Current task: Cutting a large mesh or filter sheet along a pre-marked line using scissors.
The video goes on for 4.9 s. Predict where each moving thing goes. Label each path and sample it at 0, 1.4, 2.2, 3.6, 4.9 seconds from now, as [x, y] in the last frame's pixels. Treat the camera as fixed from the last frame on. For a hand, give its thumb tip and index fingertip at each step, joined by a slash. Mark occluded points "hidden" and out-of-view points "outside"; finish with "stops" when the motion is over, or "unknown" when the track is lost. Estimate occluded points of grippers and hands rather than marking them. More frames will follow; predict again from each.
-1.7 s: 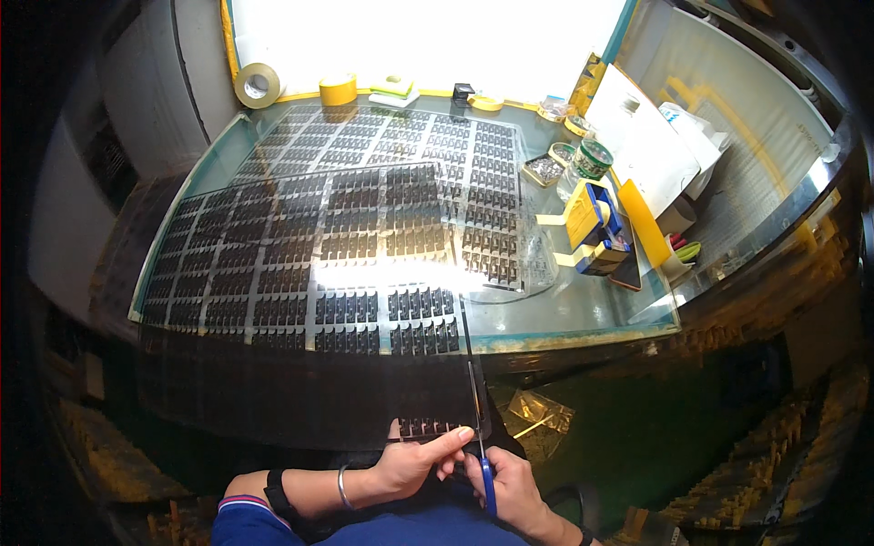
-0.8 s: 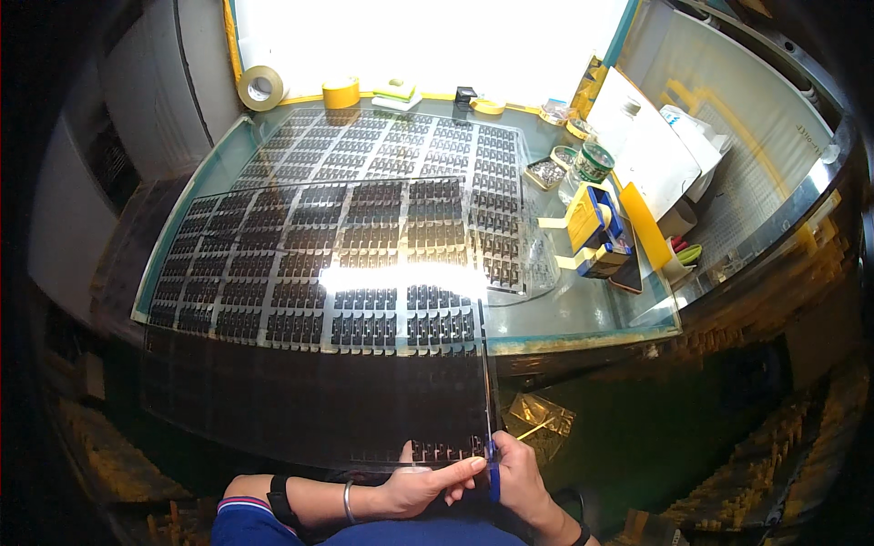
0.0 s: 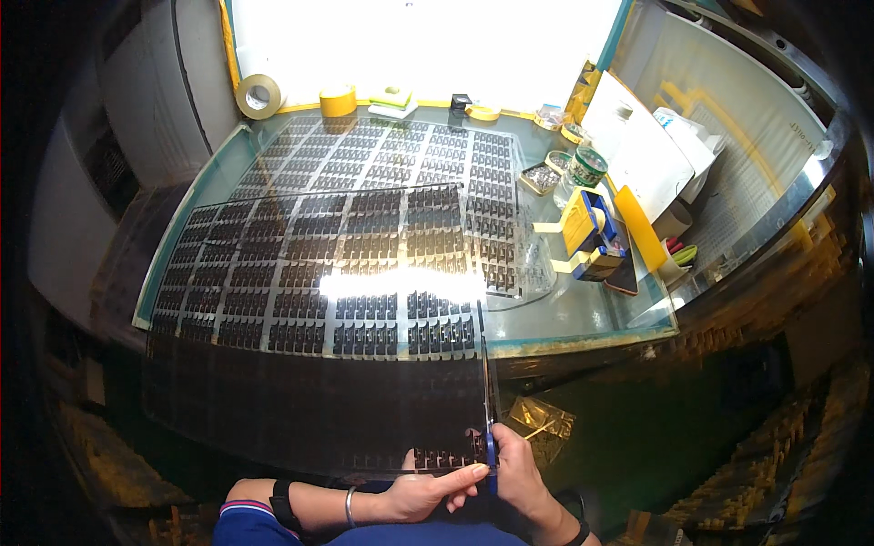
blue-handled scissors: [489, 429] [531, 403] [516, 409] [515, 443] [502, 457]
transparent sheet with black grid pattern: [325, 319] [225, 262] [199, 236] hidden hidden
transparent sheet with black grid pattern: [385, 167] [385, 167] [385, 167] [353, 250] [352, 278]
left hand: [480, 469]/[480, 475] [127, 399]/[129, 407] [247, 355]/[224, 277] [484, 378]/[489, 381] [483, 426]/[489, 426]
right hand: [476, 448]/[481, 448] [510, 410]/[505, 426] [497, 418]/[496, 430] [531, 450]/[495, 484] [487, 464]/[482, 483]

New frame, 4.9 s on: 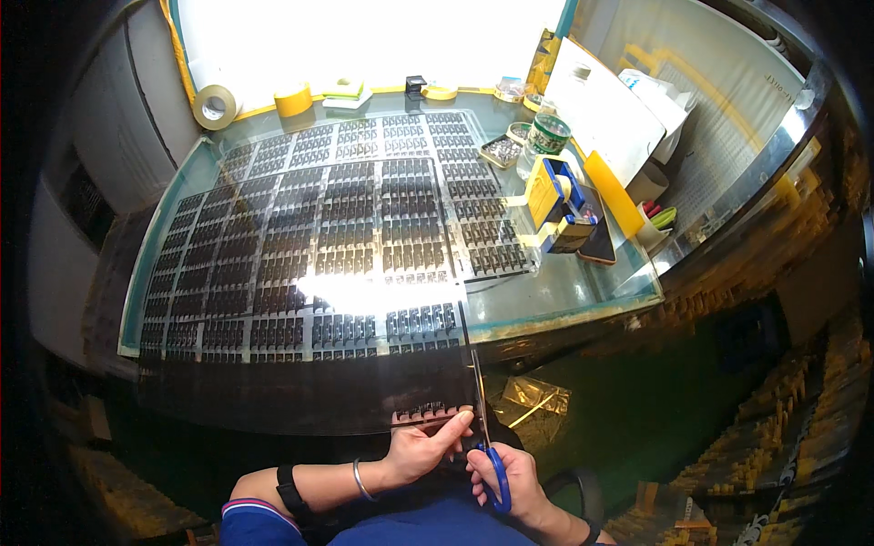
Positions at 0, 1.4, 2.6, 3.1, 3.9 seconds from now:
transparent sheet with black grid pattern: [307, 280] [313, 308] [283, 275] [284, 280] [291, 293]
left hand: [463, 415]/[470, 414] [462, 458]/[470, 459] [427, 390]/[430, 402] [439, 393]/[436, 406] [451, 417]/[447, 435]
right hand: [472, 454]/[470, 473] [475, 437]/[467, 457] [488, 466]/[487, 477] [464, 468]/[479, 483] [462, 458]/[477, 470]

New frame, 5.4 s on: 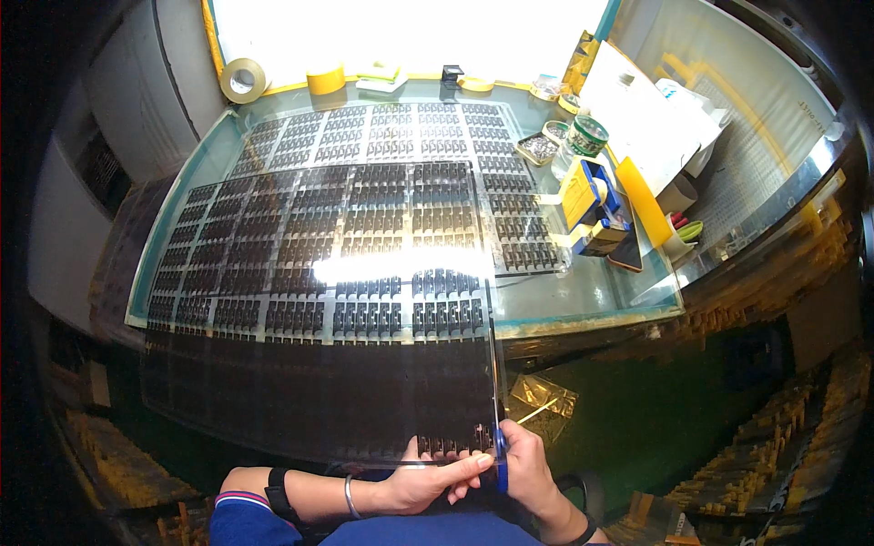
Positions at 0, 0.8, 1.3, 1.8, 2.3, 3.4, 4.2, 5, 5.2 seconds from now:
blue-handled scissors: [500, 431] [497, 427] [511, 290] [444, 391] [486, 362] [483, 445] [488, 444] [496, 434] [500, 429]
transparent sheet with black grid pattern: [328, 298] [327, 300] [281, 294] [258, 237] [286, 270] [303, 258] [306, 282] [318, 297] [320, 299]
left hand: [485, 461]/[480, 470] [487, 462]/[483, 473] [381, 465]/[383, 455] [363, 69]/[375, 92] [452, 468]/[448, 477] [460, 385]/[469, 385] [462, 421]/[469, 425] [467, 452]/[474, 462] [469, 457]/[476, 464]
right hand: [480, 447]/[493, 449] [473, 450]/[484, 445] [494, 299]/[513, 279] [405, 425]/[421, 419] [454, 384]/[458, 388] [471, 456]/[463, 474] [471, 453]/[472, 470] [480, 444]/[472, 461] [485, 437]/[475, 456]

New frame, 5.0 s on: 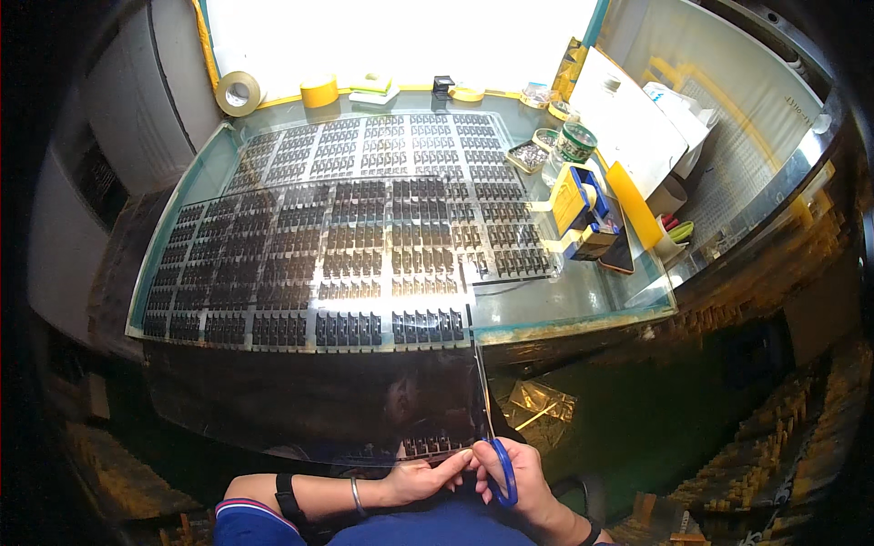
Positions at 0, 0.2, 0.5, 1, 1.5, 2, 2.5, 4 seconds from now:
blue-handled scissors: [493, 437] [496, 432] [497, 432] [497, 455] [497, 447] [502, 445] [499, 445] [488, 450]
transparent sheet with black grid pattern: [314, 307] [316, 309] [317, 310] [297, 272] [298, 273] [287, 280] [290, 282] [306, 289]
left hand: [466, 456]/[473, 467] [468, 462]/[475, 468] [469, 464]/[475, 470] [438, 400]/[445, 404] [434, 392]/[435, 402] [452, 392]/[450, 406] [453, 392]/[452, 404] [462, 420]/[463, 433]
right hand: [477, 447]/[470, 465] [482, 441]/[473, 460] [481, 441]/[477, 462] [484, 469]/[490, 480] [491, 467]/[489, 477] [504, 460]/[497, 479] [498, 463]/[493, 483] [468, 459]/[487, 470]

